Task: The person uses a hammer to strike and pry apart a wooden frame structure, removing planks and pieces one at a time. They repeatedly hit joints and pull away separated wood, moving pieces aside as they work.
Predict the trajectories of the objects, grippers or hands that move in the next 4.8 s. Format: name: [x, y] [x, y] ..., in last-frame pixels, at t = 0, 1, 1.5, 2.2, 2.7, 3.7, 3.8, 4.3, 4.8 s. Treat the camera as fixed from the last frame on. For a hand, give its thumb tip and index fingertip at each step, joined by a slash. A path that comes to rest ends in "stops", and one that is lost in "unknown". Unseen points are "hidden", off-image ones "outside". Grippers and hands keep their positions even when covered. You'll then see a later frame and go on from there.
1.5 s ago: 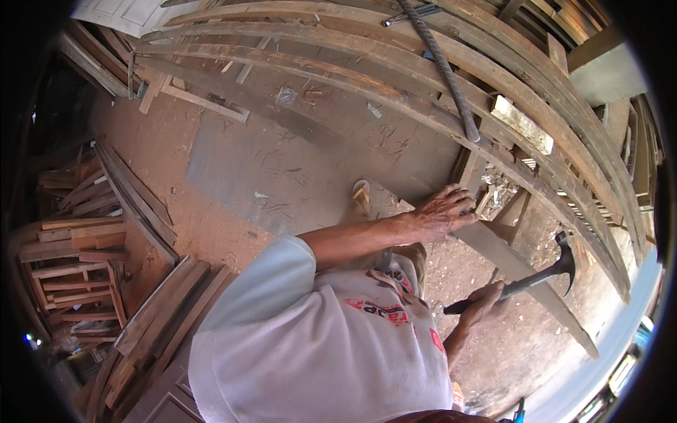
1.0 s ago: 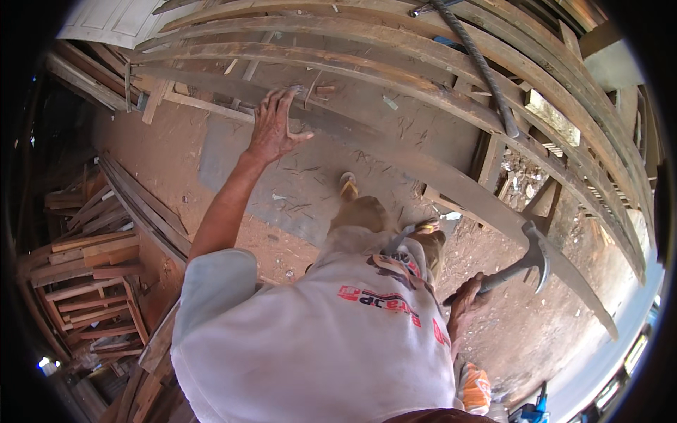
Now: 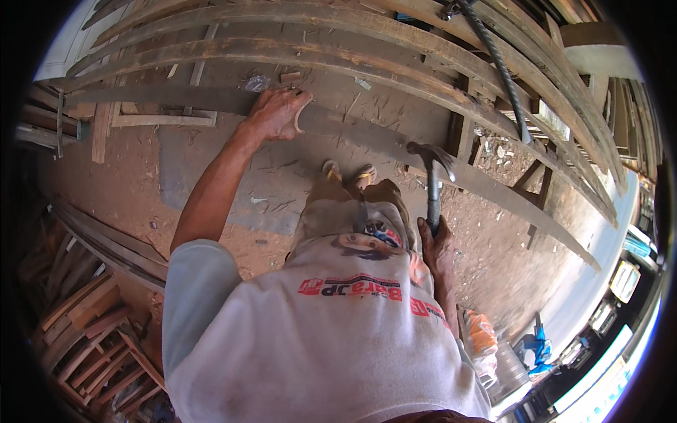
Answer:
claw hammer: [434, 196] [442, 86] [386, 64] [368, 66] [356, 71] [371, 65] [373, 67] [374, 68] [334, 14]
long grey wooden plank: [333, 123] [274, 111] [268, 111] [265, 112] [262, 106] [261, 105] [262, 107] stops
left hand: [294, 128]/[303, 99] [311, 147]/[313, 113] [315, 141]/[315, 114] [337, 103]/[318, 117] [333, 100]/[317, 111] [334, 99]/[315, 110] [335, 99]/[315, 110] [334, 98]/[315, 112] [334, 104]/[317, 110]
right hand: [422, 221]/[431, 222] [501, 69]/[473, 61] [381, 0]/[385, 21] [353, 0]/[366, 22] [324, 18]/[360, 36] outside/[365, 17] outside/[368, 21] [351, 0]/[371, 19] [301, 19]/[333, 23]

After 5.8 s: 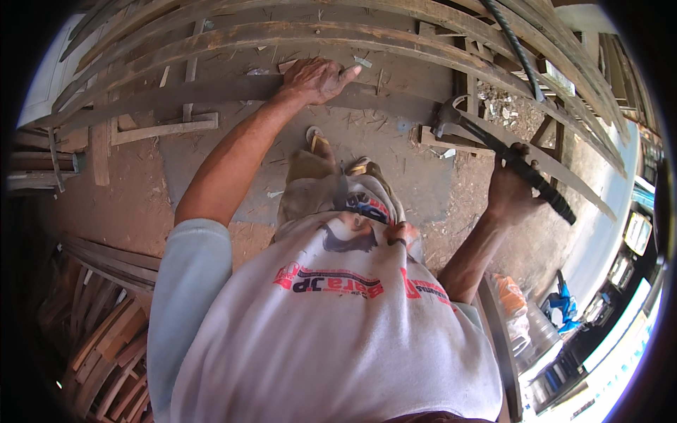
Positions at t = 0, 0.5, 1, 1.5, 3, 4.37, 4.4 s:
claw hammer: [497, 148] [435, 172] [468, 173] [463, 189] [429, 163] [406, 86] [406, 86]
long grey wooden plank: [312, 91] [319, 83] [320, 80] [316, 81] [280, 90] [305, 107] [307, 107]
left hand: [360, 71]/[332, 82] [353, 67]/[327, 58] [359, 67]/[352, 63] [357, 62]/[353, 67] [319, 119]/[311, 79] [300, 121]/[303, 89] [299, 121]/[302, 89]
right hand: [556, 191]/[541, 168] [428, 184]/[417, 175] [416, 162]/[425, 162] [409, 171]/[420, 175] [435, 155]/[443, 154] [417, 9]/[428, 38] [423, 11]/[433, 40]

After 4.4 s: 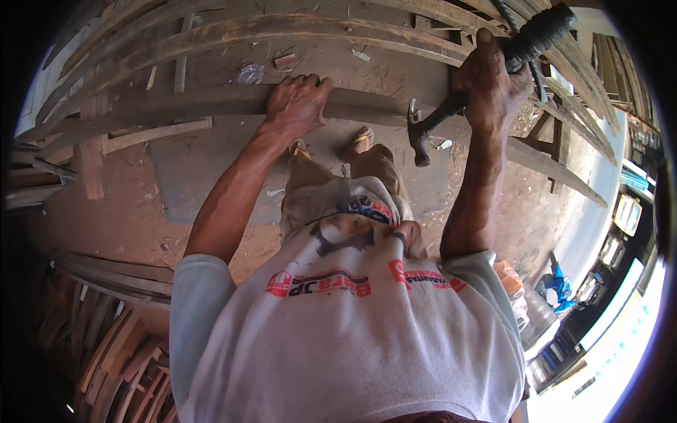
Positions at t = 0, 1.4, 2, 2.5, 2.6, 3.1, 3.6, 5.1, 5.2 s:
claw hammer: [460, 98] [425, 213] [456, 225] [451, 202] [492, 223] [442, 193] [422, 190] [422, 167] [423, 165]
long grey wooden plank: [330, 104] [340, 74] [354, 90] [352, 103] [352, 105] [347, 104] [348, 105] [332, 99] [332, 99]
left hand: [321, 118]/[326, 85] [310, 94]/[330, 56] [310, 115]/[320, 65] [315, 112]/[323, 91] [316, 110]/[325, 92] [315, 99]/[325, 82] [319, 114]/[329, 88] [324, 108]/[324, 58] [272, 105]/[265, 47]
right hand: [484, 32]/[486, 59] [426, 209]/[425, 206] [445, 239]/[452, 220] [435, 229]/[432, 227] [461, 265]/[451, 243] [426, 223]/[421, 228] [415, 211]/[418, 219] [404, 179]/[400, 190] [407, 175]/[403, 187]

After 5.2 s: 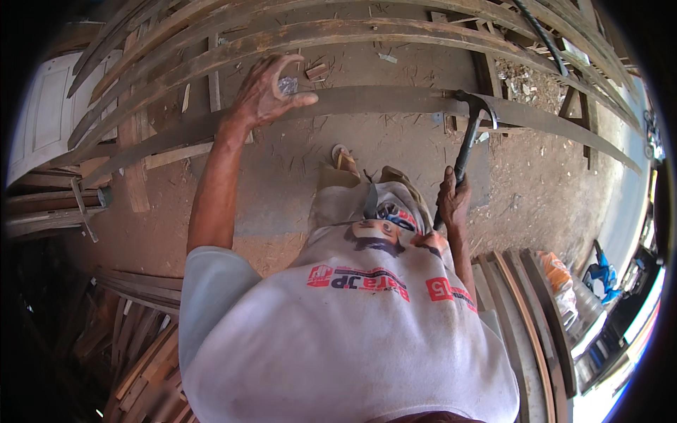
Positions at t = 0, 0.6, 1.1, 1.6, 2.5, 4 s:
claw hammer: [463, 157] [470, 151] [494, 153] [445, 137] [235, 129] [135, 171]
long grey wooden plank: [365, 99] [330, 103] [336, 92] [346, 98] [319, 73] [319, 73]
left hand: [313, 109]/[299, 57] [215, 137]/[219, 105] [372, 98]/[388, 70] [393, 113]/[392, 83] [190, 209]/[177, 210] [112, 217]/[118, 213]
right hand: [449, 167]/[447, 180] [455, 168]/[453, 181] [481, 166]/[477, 176] [438, 163]/[441, 170] [246, 150]/[265, 147] [138, 180]/[140, 166]

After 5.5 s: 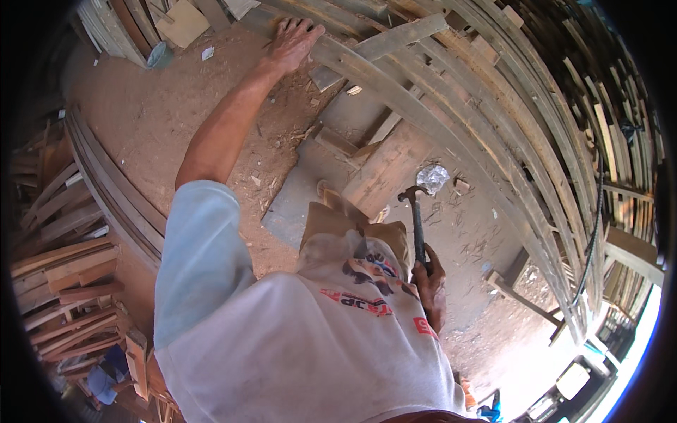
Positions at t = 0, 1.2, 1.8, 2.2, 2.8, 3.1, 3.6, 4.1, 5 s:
claw hammer: [418, 233] [359, 287] [383, 269] [339, 225] [313, 352] [334, 215] [314, 219] [327, 245] [348, 264]
long grey wooden plank: [465, 148] [438, 222] [415, 223] [414, 223] [411, 220] [411, 223] [414, 226] [449, 236] [454, 261]
left hand: [302, 54]/[320, 28] [278, 144]/[288, 105] [296, 163]/[305, 129] [295, 161]/[310, 123] [276, 147]/[285, 125] [279, 148]/[288, 125] [283, 144]/[293, 119] [271, 142]/[289, 122] [246, 155]/[263, 134]
right hand: [418, 265]/[424, 248] [345, 299]/[358, 294] [347, 281]/[368, 278] [318, 235]/[326, 244] [286, 286]/[304, 271] [304, 234]/[312, 241] [295, 235]/[305, 245] [307, 264]/[313, 270] [327, 271]/[321, 279]

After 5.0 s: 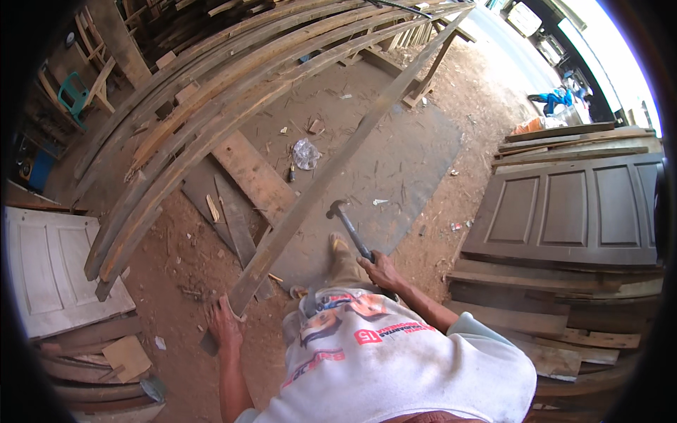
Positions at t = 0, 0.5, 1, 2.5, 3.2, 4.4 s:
claw hammer: [355, 238] [357, 240] [364, 242] [338, 208] [286, 134] [286, 179]
long grey wooden plank: [360, 135] [337, 173] [357, 165] [311, 131] [317, 116] [304, 123]
short wooden board: [238, 231] [238, 231] [238, 231] [250, 236] [239, 202] [240, 194]
left hand: [241, 315]/[224, 295] [258, 321]/[244, 303] [263, 344]/[238, 317] [201, 265]/[186, 251] [213, 254]/[185, 236] [215, 241]/[192, 221]
right hand: [359, 258]/[369, 265] [361, 259]/[372, 266] [367, 257]/[376, 267] [323, 233]/[338, 228] [287, 154]/[306, 147] [264, 213]/[262, 204]

